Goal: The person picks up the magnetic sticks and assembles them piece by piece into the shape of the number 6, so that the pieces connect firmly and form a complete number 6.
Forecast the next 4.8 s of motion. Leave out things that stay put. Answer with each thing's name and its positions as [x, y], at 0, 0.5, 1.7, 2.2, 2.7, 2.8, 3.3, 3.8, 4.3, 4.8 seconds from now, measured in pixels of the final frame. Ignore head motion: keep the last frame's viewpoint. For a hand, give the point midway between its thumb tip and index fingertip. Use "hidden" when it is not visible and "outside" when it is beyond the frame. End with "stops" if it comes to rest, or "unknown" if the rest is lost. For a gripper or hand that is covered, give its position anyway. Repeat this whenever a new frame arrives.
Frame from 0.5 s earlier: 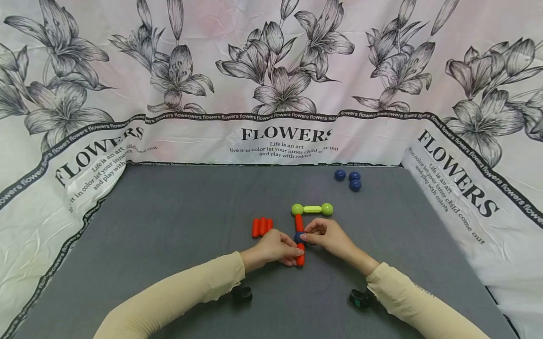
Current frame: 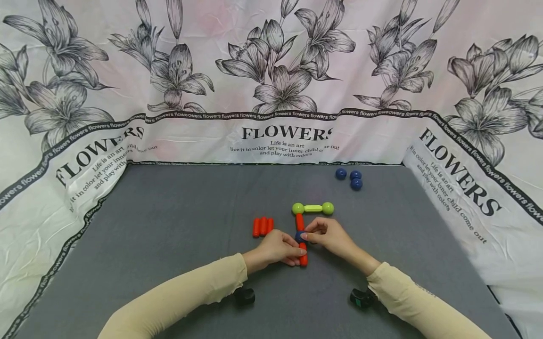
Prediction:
blue magnetic ball: [356, 184] [356, 184] hidden [356, 184] [356, 185] [356, 185] [349, 187] [317, 220] [308, 262] [304, 273]
right hand: [308, 233] [307, 234] [347, 188] [361, 180] [360, 182] [360, 182] [352, 186] [321, 218] [311, 260] [309, 271]

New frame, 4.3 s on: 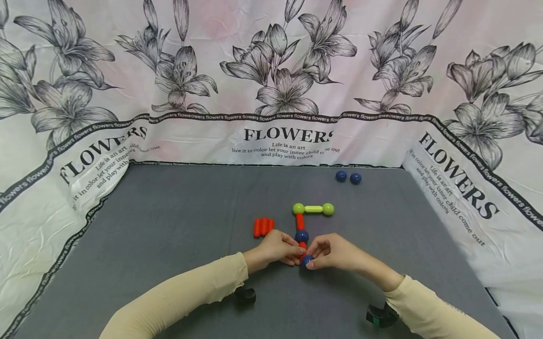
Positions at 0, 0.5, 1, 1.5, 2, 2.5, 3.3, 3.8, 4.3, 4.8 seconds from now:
blue magnetic ball: [309, 262] [305, 273] [304, 269] [304, 268] stops
red magnetic stick: [271, 227] [271, 227] [271, 227] [271, 227] [271, 227] [271, 227] [271, 229] [270, 229] [273, 227] [294, 213]
left hand: [308, 251] [308, 251] [307, 249] [306, 250] [305, 255] [306, 264] stops
right hand: [312, 261] [310, 271] [311, 265] [310, 265] [314, 240] [287, 223] [275, 225] [275, 226] [278, 226] [300, 214]

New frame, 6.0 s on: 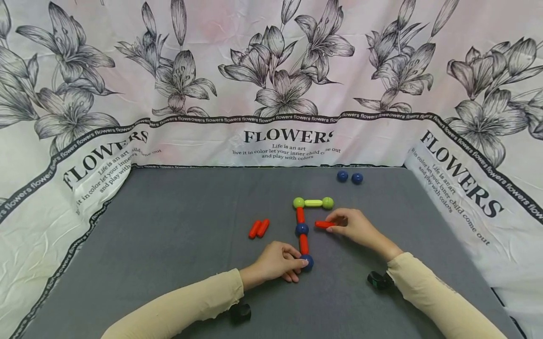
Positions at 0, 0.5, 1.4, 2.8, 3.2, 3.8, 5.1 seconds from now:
right hand: [330, 225] [326, 223] [323, 221] [322, 227] [322, 227] [322, 228] [273, 220]

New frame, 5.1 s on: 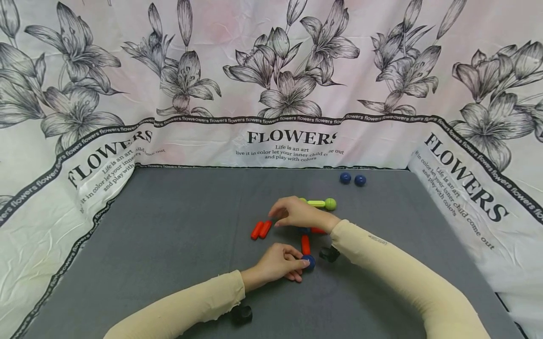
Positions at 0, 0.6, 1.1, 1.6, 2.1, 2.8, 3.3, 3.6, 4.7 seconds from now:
red magnetic stick: [266, 229] [267, 230] [268, 230] [268, 230] [276, 227] [315, 237] [326, 253] [327, 258] [326, 262]
right hand: [276, 221] [273, 229] [274, 229] [274, 228] [282, 226] [319, 237] [332, 253] [332, 257] [330, 262]

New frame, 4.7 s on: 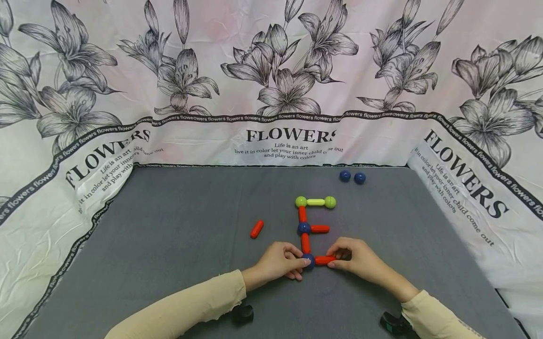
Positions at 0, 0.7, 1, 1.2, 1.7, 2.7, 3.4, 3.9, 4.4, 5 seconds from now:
blue magnetic ball: [360, 178] [360, 178] [360, 178] [360, 178] [360, 178] [360, 179] [360, 182] [360, 190] [357, 201] [347, 218]
left hand: [311, 259] [308, 251] [311, 238] [316, 233] [319, 224] [322, 229] stops
right hand: [330, 260] [333, 257] [342, 232] [348, 213] [362, 183] [361, 177] [362, 180] [361, 187] [359, 199] [349, 215]

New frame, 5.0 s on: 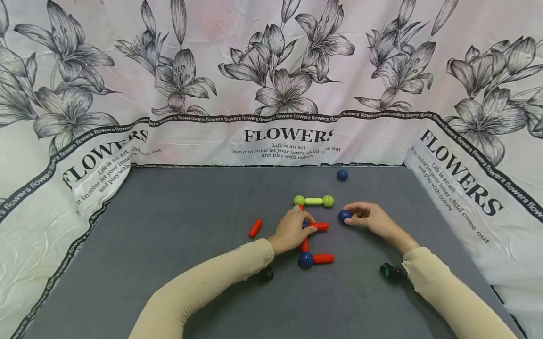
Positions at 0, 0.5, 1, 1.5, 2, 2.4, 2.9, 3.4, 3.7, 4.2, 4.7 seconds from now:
blue magnetic ball: [344, 217] [336, 222] [334, 224] stops
red magnetic stick: [255, 228] [255, 228] [255, 228] [255, 228] [255, 228] [256, 227] [257, 226] [257, 227] [257, 227] [255, 228] [267, 228]
left hand: [320, 226] [319, 226] [319, 226] [320, 226] [316, 224] [289, 216] [266, 224] [266, 225] [266, 226] [265, 225] [277, 224]
right hand: [347, 214] [339, 220] stops

